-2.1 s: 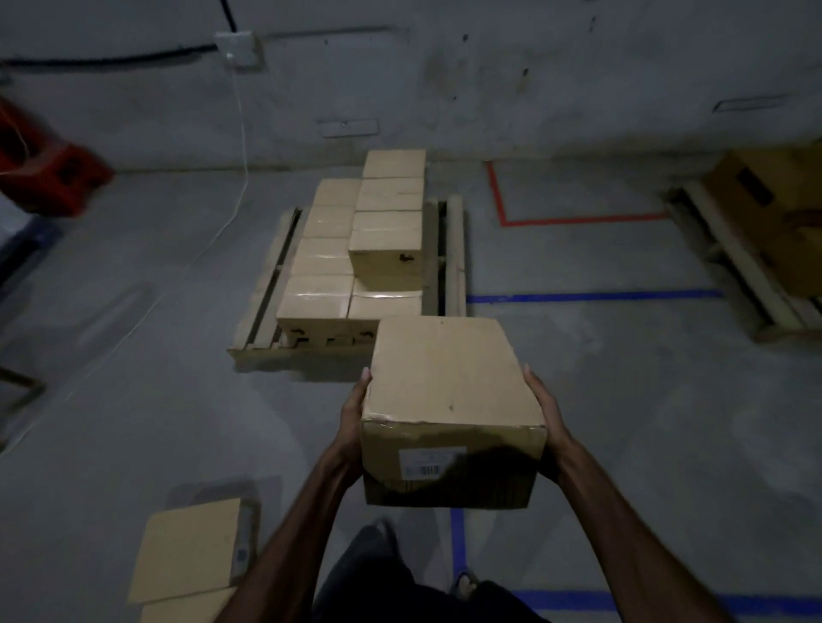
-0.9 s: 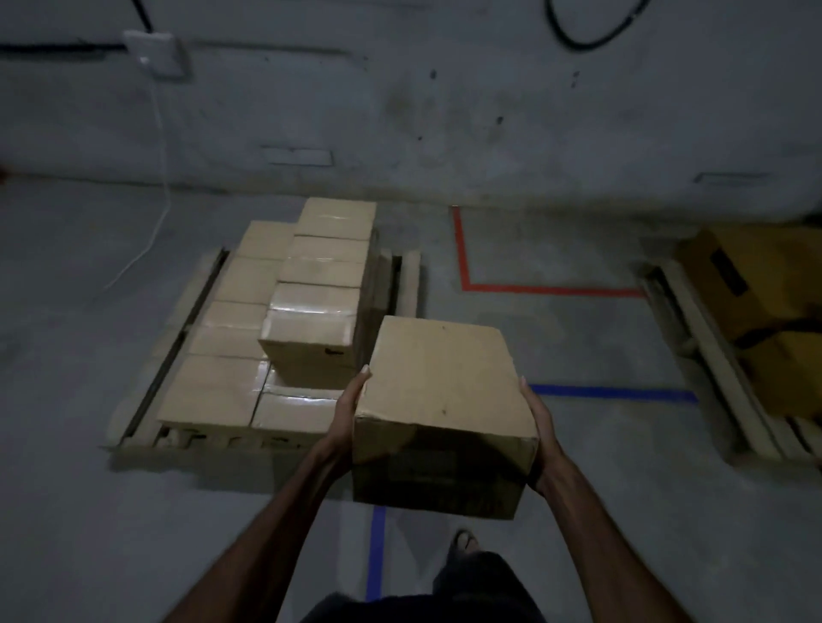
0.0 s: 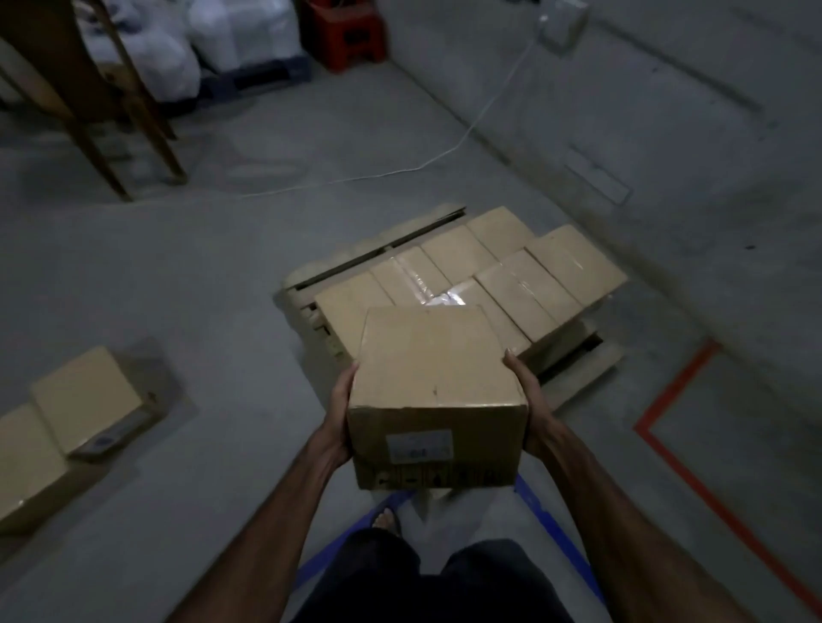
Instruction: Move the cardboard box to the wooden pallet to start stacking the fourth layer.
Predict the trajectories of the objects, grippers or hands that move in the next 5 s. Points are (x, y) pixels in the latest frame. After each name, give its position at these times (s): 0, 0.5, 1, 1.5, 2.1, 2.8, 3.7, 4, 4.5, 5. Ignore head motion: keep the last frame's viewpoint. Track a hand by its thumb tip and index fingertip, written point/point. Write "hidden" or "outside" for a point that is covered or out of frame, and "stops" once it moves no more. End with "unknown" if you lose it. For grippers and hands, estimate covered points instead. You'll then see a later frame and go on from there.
cardboard box with a small white label: (435, 392) (407, 377) (400, 381) (393, 370) (391, 378) (389, 381) (403, 376) (402, 376) (406, 377) (412, 376)
left hand: (361, 361)/(392, 373) (337, 385)/(365, 387) (362, 409)/(375, 396) (367, 388)/(368, 389) (371, 386)/(357, 387) (374, 388)/(359, 379) (385, 381)/(377, 373) (387, 382)/(382, 376) (391, 383)/(386, 374) (398, 384)/(385, 377)
right hand: (503, 347)/(476, 363) (449, 325)/(437, 331) (439, 353)/(430, 356) (424, 351)/(420, 348) (413, 359)/(416, 343) (434, 349)/(434, 329) (443, 341)/(436, 331) stops

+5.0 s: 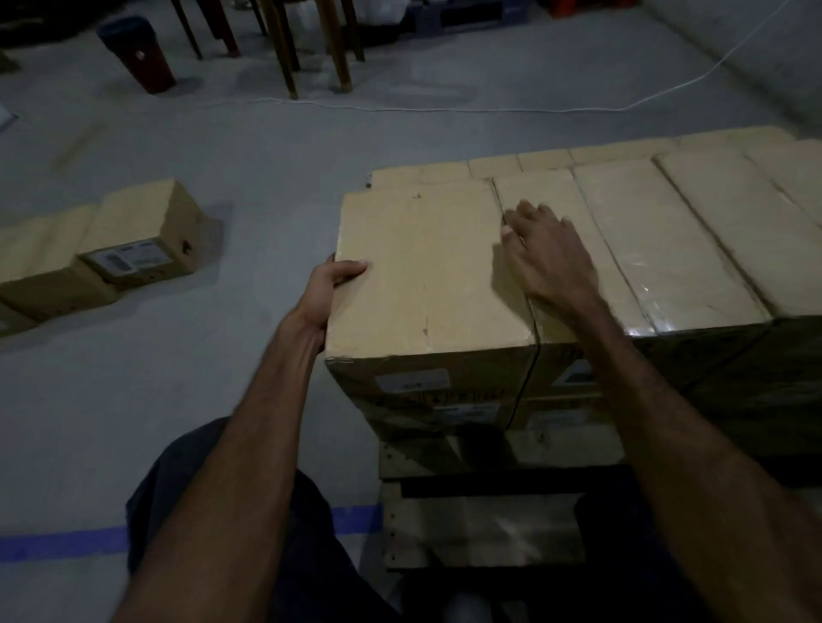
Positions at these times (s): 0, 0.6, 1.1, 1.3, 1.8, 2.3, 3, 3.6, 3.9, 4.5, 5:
cardboard box with a small white label: (428, 295) (423, 292) (427, 295) (436, 278) stops
left hand: (371, 267)/(370, 264) (365, 267)/(370, 268) (429, 267)/(400, 222) (440, 271)/(411, 231) (444, 270)/(414, 229) (234, 56)/(206, 66) unknown
right hand: (510, 229)/(508, 232) (507, 224)/(502, 235) (486, 246)/(502, 223) (483, 251)/(502, 226) (483, 253)/(502, 224) outside unknown

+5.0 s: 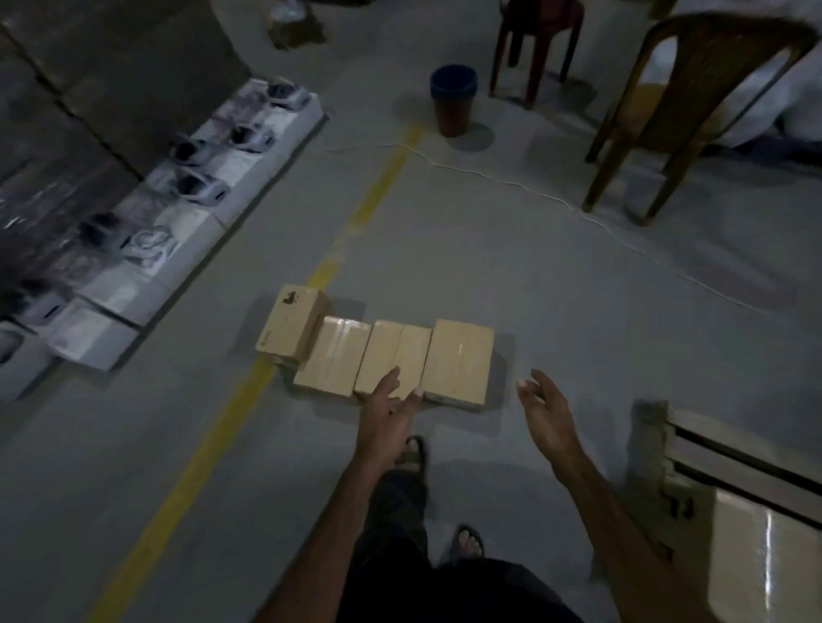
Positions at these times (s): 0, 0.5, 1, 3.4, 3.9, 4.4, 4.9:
cardboard box with barcode labels: (459, 364) (459, 364) (459, 364) (498, 330) (562, 291) (664, 292) (698, 243)
left hand: (418, 389)/(398, 367) (440, 325)/(428, 319) (447, 340)/(439, 338) (468, 302)/(480, 313) (520, 243)/(528, 262) (621, 217)/(636, 244) (675, 164)/(683, 198)
right hand: (521, 381)/(532, 372) (509, 329)/(522, 331) (490, 333)/(500, 337) (536, 321)/(528, 325) (652, 283)/(602, 284) (810, 290)/(729, 297) (814, 248)/(767, 243)

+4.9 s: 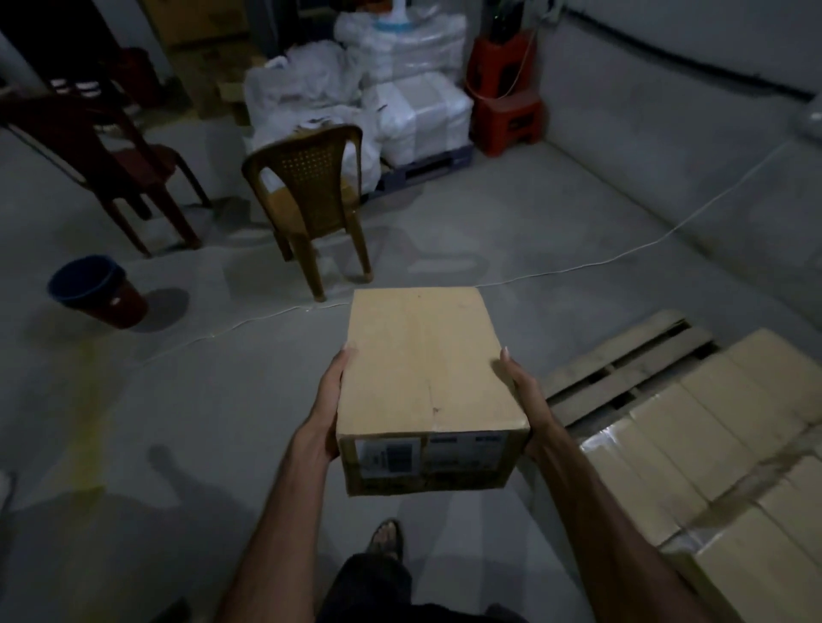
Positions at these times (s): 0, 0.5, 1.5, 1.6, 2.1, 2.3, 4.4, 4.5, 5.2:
cardboard box with barcode labels: (429, 385) (458, 311) (552, 178) (560, 168) (628, 155) (664, 156) hidden hidden (806, 346)
left hand: (355, 347)/(386, 358) (412, 255)/(437, 280) (529, 137)/(538, 161) (543, 128)/(550, 151) (630, 114)/(630, 137) (672, 115)/(666, 141) unknown
right hand: (501, 352)/(471, 362) (527, 306)/(504, 310) (600, 172)/(587, 181) (608, 165)/(595, 171) (666, 160)/(667, 167) (703, 163)/(698, 167) unknown

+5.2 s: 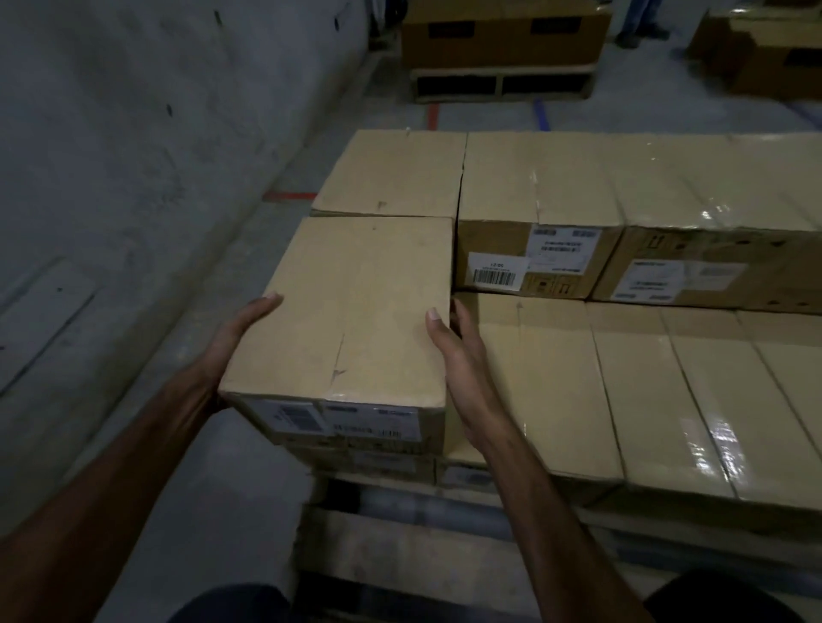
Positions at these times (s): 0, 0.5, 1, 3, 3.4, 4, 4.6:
right hand: (429, 312)/(445, 295) (443, 412)/(444, 384) (411, 444)/(444, 369) (396, 444)/(446, 398) unknown

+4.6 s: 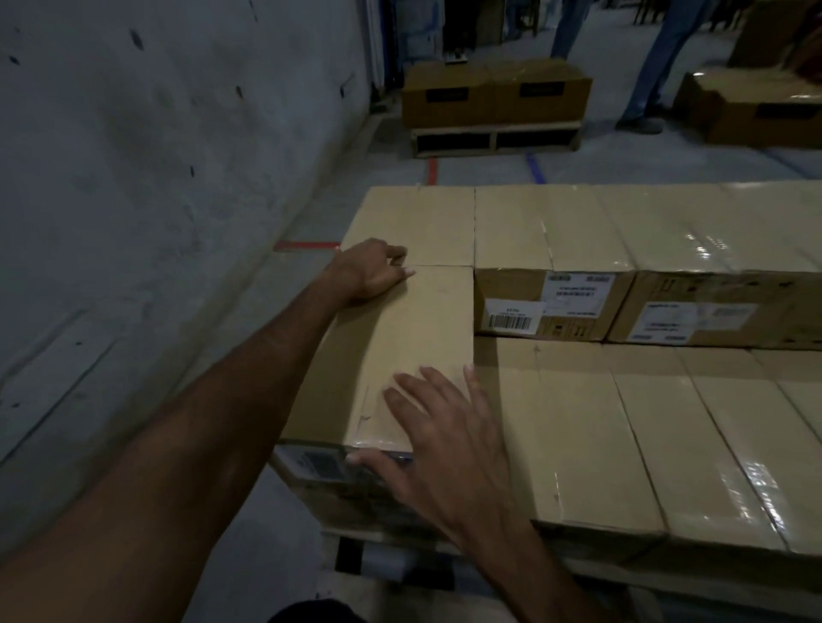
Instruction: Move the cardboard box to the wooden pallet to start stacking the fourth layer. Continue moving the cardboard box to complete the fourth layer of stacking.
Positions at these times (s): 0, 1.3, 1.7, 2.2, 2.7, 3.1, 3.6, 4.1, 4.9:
cardboard box with barcode labels: (383, 379) (379, 346) (379, 346) (379, 346) (379, 346) (379, 346) hidden hidden hidden
left hand: (412, 268)/(399, 259) (412, 225)/(400, 212) (378, 228)/(355, 220) unknown
right hand: (353, 443)/(391, 392) (404, 363)/(416, 337) (515, 240)/(535, 224) unknown

